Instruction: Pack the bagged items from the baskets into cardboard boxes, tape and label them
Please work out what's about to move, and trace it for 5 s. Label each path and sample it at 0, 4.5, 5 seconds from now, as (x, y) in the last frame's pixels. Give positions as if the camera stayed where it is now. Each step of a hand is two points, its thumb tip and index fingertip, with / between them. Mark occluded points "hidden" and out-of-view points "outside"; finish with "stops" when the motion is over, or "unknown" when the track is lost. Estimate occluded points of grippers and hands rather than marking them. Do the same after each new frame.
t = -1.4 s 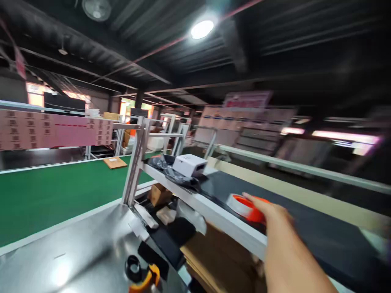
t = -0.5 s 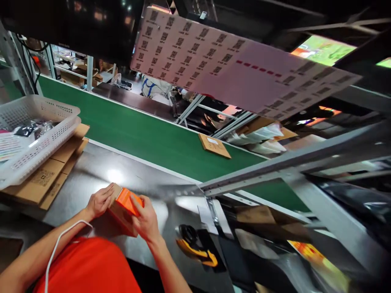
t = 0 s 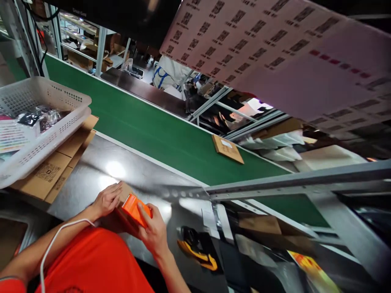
small cardboard box: (124, 210) (82, 211) (82, 211)
left hand: (117, 196)/(124, 191) (78, 200)/(85, 190) (3, 130)/outside

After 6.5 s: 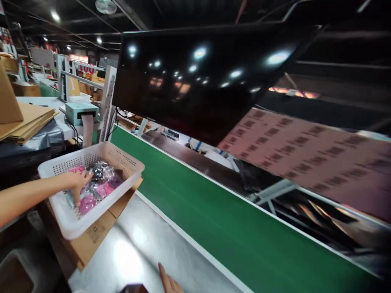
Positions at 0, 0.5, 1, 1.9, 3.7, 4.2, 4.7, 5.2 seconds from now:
small cardboard box: (134, 289) (134, 289) (134, 289) (134, 289) (134, 289) outside outside outside
bunch of colorful bagged items: (96, 186) (99, 187) (98, 194) (194, 292) hidden outside outside hidden
small dark bagged item: hidden hidden hidden (119, 191) hidden (129, 175) outside hidden
left hand: (74, 208)/(93, 175) (84, 203)/(88, 171) (93, 192)/(98, 175) (179, 292)/(206, 290) unknown

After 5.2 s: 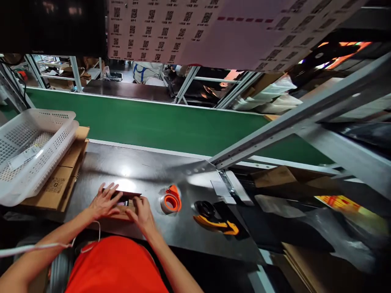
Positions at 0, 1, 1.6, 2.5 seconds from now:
orange tape dispenser: (171, 199) (164, 200) (131, 209) (135, 210)
small cardboard box: (122, 206) (125, 205) (106, 202) (95, 201)
left hand: (119, 208)/(119, 194) (112, 212)/(119, 202) (116, 199)/(123, 205) (105, 198)/(107, 205)
right hand: (128, 209)/(133, 199) (168, 199)/(167, 193) (142, 216)/(130, 204) (145, 221)/(131, 206)

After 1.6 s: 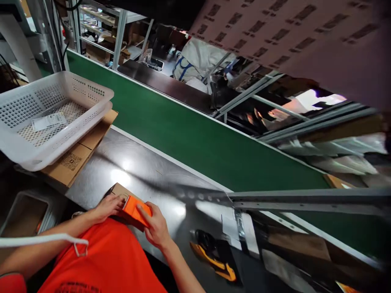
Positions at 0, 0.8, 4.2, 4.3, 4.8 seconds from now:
orange tape dispenser: (137, 212) (137, 212) hidden hidden (262, 282)
white shipping label: (49, 121) (49, 121) (41, 125) (47, 125) (95, 164)
left hand: (125, 196)/(128, 203) (113, 189)/(112, 196) (58, 110)/(59, 112) (60, 118)/(55, 119) unknown

